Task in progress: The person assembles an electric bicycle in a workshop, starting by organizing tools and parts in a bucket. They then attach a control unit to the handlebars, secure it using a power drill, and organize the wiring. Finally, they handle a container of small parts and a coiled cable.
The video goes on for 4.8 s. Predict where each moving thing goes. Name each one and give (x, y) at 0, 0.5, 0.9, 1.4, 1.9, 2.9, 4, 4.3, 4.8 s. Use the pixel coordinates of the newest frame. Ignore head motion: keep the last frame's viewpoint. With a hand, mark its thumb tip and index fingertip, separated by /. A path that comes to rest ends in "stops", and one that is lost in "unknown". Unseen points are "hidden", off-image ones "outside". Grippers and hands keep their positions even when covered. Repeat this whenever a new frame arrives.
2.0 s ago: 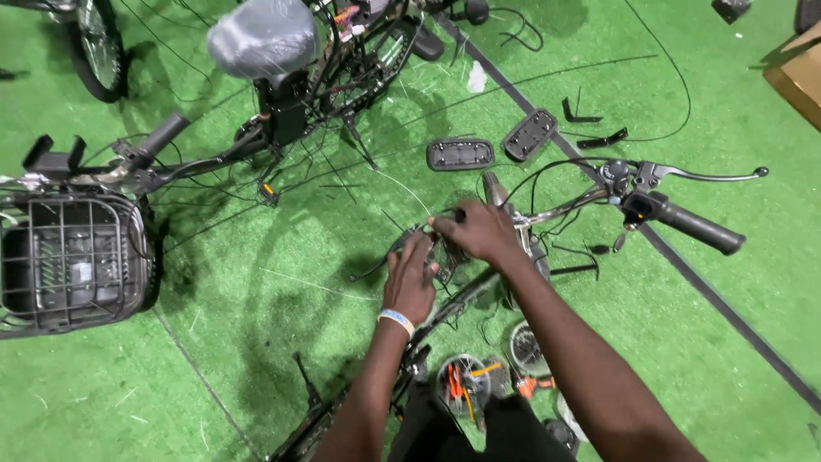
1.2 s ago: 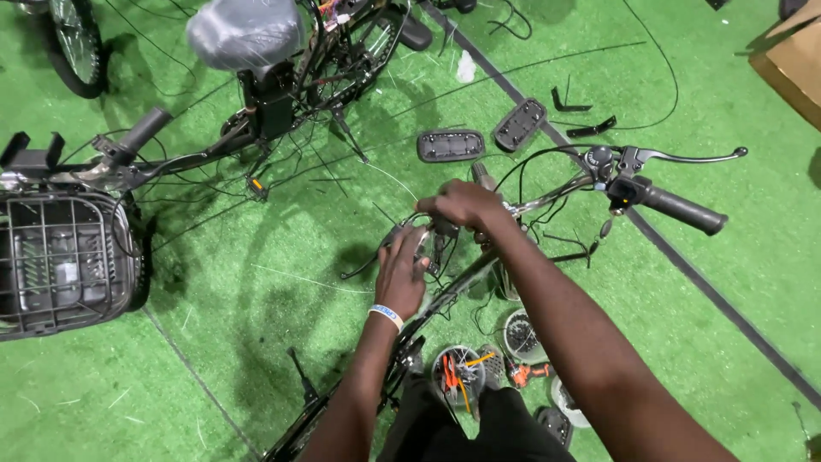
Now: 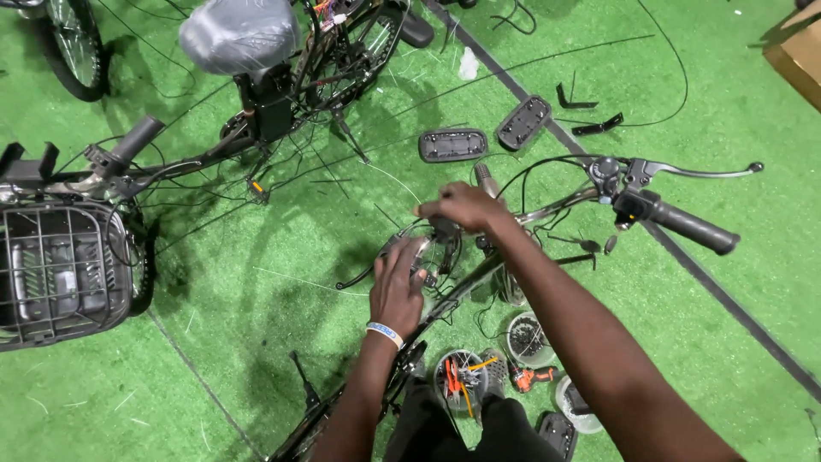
black phone holder with red button: (443, 227) (447, 228) (461, 252) (457, 244) (462, 256) (445, 249) stops
chrome bicycle handlebar with black grips: (526, 219) (524, 215) (529, 227) (530, 226) (526, 228) (510, 223) (506, 218) stops
left hand: (421, 273)/(423, 241) (420, 275)/(424, 246) (425, 271)/(426, 242) (421, 275)/(423, 244) (410, 298)/(389, 275) (433, 229)/(436, 236) (404, 192)/(418, 193) (403, 186)/(412, 188) (346, 194)/(349, 182)
right hand: (419, 217)/(439, 217) (421, 226)/(440, 219) (443, 243)/(462, 240) (432, 226)/(454, 234) (436, 264)/(474, 238) (470, 273)/(466, 248) (470, 272)/(475, 269) (536, 236)/(536, 234) (621, 193)/(627, 189)

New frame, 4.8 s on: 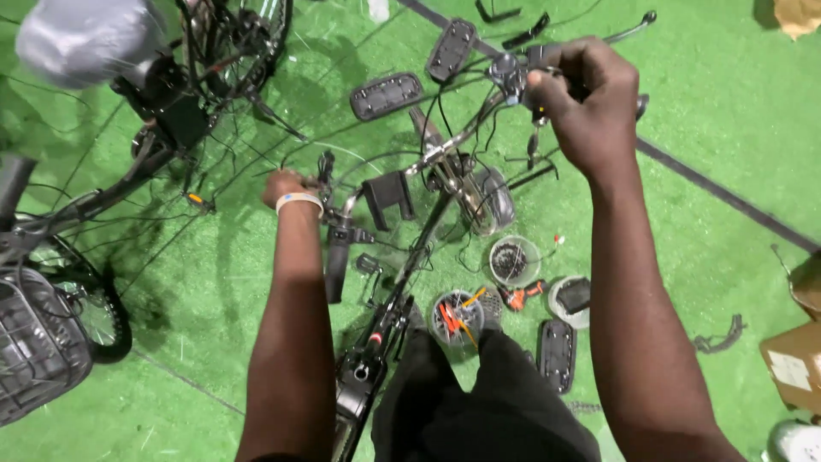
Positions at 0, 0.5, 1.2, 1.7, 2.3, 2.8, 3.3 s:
orange and black cordless drill: (520, 295) (520, 295) (520, 295) (520, 295) (538, 309) (555, 381) hidden
left hand: (282, 178)/(280, 165) (417, 222)/(412, 202) (540, 340)/(509, 312) (551, 336)/(540, 317) (511, 326)/(504, 313) (560, 339)/(560, 342) (511, 324)/(521, 326)
right hand: (537, 81)/(540, 74) (468, 238)/(465, 212) (600, 339)/(593, 329) (550, 317)/(550, 316) (513, 321)/(519, 311) (553, 379)/(549, 356) unknown

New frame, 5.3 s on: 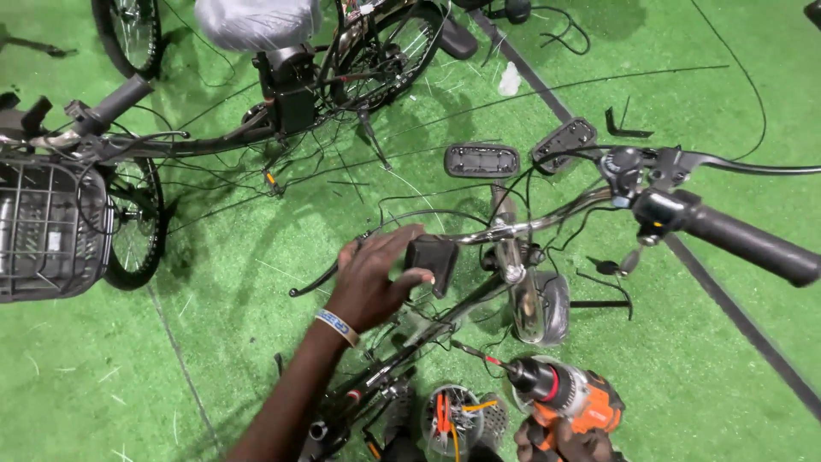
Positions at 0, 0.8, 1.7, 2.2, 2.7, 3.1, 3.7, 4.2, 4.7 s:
black phone holder with red button: (432, 262) (427, 254) (425, 231) (418, 221) (415, 208) (426, 215) (422, 230) stops
orange and black cordless drill: (573, 400) (528, 439) outside (520, 458) (493, 434) (451, 393) (412, 400) stops
left hand: (431, 273)/(420, 230) (425, 241)/(411, 205) (417, 260)/(410, 251) (433, 242)/(425, 250) (418, 173)/(417, 191) (403, 233)/(422, 199) (400, 244)/(414, 212) stops
right hand: (565, 425)/(545, 404) (519, 456)/(504, 441) outside/(524, 449) outside/(515, 442) (494, 435)/(482, 405) (456, 384)/(449, 375) (421, 387)/(402, 375) (412, 388)/(399, 375) (413, 387)/(404, 370)

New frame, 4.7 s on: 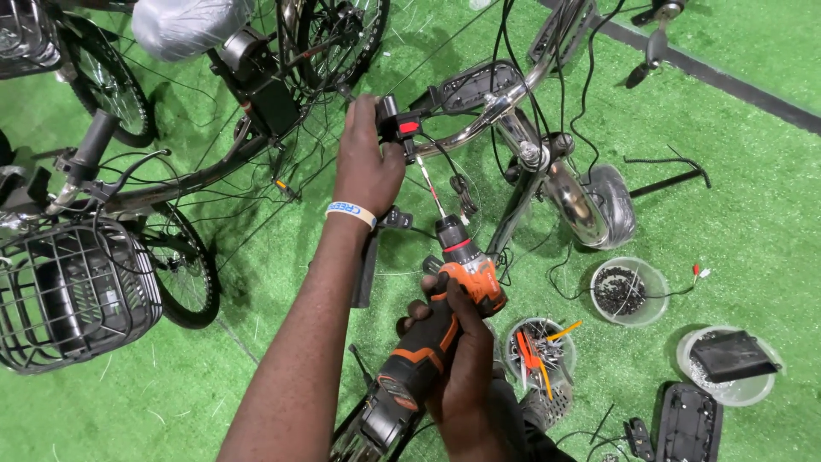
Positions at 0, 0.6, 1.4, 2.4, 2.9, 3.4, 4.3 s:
orange and black cordless drill: (452, 304) (452, 308) (446, 309) (458, 304) (455, 306) (438, 311) (436, 311)

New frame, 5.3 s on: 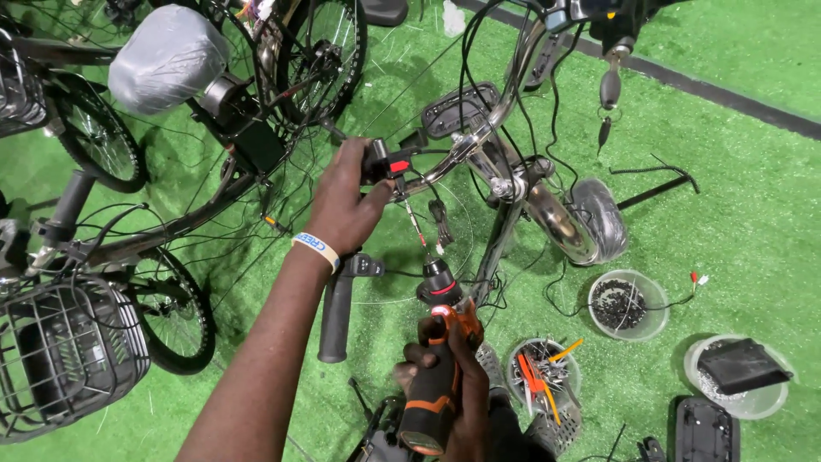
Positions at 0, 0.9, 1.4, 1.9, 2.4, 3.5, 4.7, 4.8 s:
black phone holder with red button: (390, 159) (440, 148) (437, 148) (434, 145) (440, 145) (440, 137) stops
orange and black cordless drill: (440, 346) (470, 313) (541, 328) (561, 342) (560, 308) (540, 293) (549, 294) (550, 293)
left hand: (385, 186)/(378, 150) (409, 171)/(436, 131) (443, 163)/(427, 138) (449, 144)/(412, 131) (450, 167)/(425, 134) (457, 162)/(434, 134) (454, 161)/(438, 139) (455, 163)/(437, 141)
right hand: (459, 330)/(439, 310) (481, 300)/(463, 290) (549, 319)/(531, 311) (563, 338)/(539, 341) (555, 307)/(544, 285) (550, 285)/(524, 276) (575, 275)/(529, 274) (577, 274)/(528, 278)

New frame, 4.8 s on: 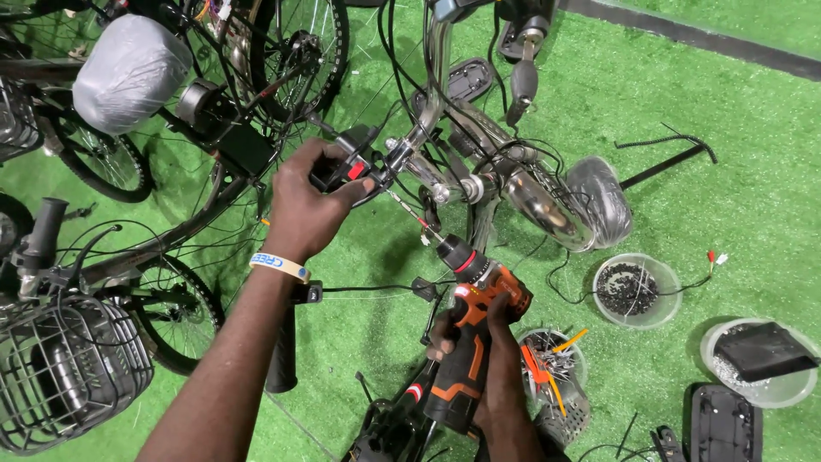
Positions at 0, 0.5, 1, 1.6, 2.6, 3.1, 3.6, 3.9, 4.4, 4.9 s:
black phone holder with red button: (346, 160) (342, 164) (343, 170) (347, 174) (350, 176) (351, 172) (356, 171) (360, 184) (366, 181) (361, 188)
orange and black cordless drill: (477, 321) (472, 318) (466, 330) (461, 327) (457, 317) (459, 304) (589, 403) (594, 398) (566, 403) (564, 393)
left hand: (369, 189)/(346, 167) (361, 188)/(341, 166) (359, 190)/(340, 158) (360, 193)/(339, 162) (353, 197)/(335, 162) (366, 195)/(339, 163) (365, 212)/(355, 186) (353, 220)/(326, 173) (350, 220)/(336, 176) (358, 222)/(342, 181)
right hand: (505, 300)/(455, 305) (497, 295)/(453, 305) (467, 311)/(442, 310) (462, 301)/(439, 314) (428, 319)/(438, 317) (422, 306)/(433, 314) (536, 407)/(538, 393) (553, 396)/(553, 400) (528, 403)/(525, 395) (529, 394)/(526, 385)

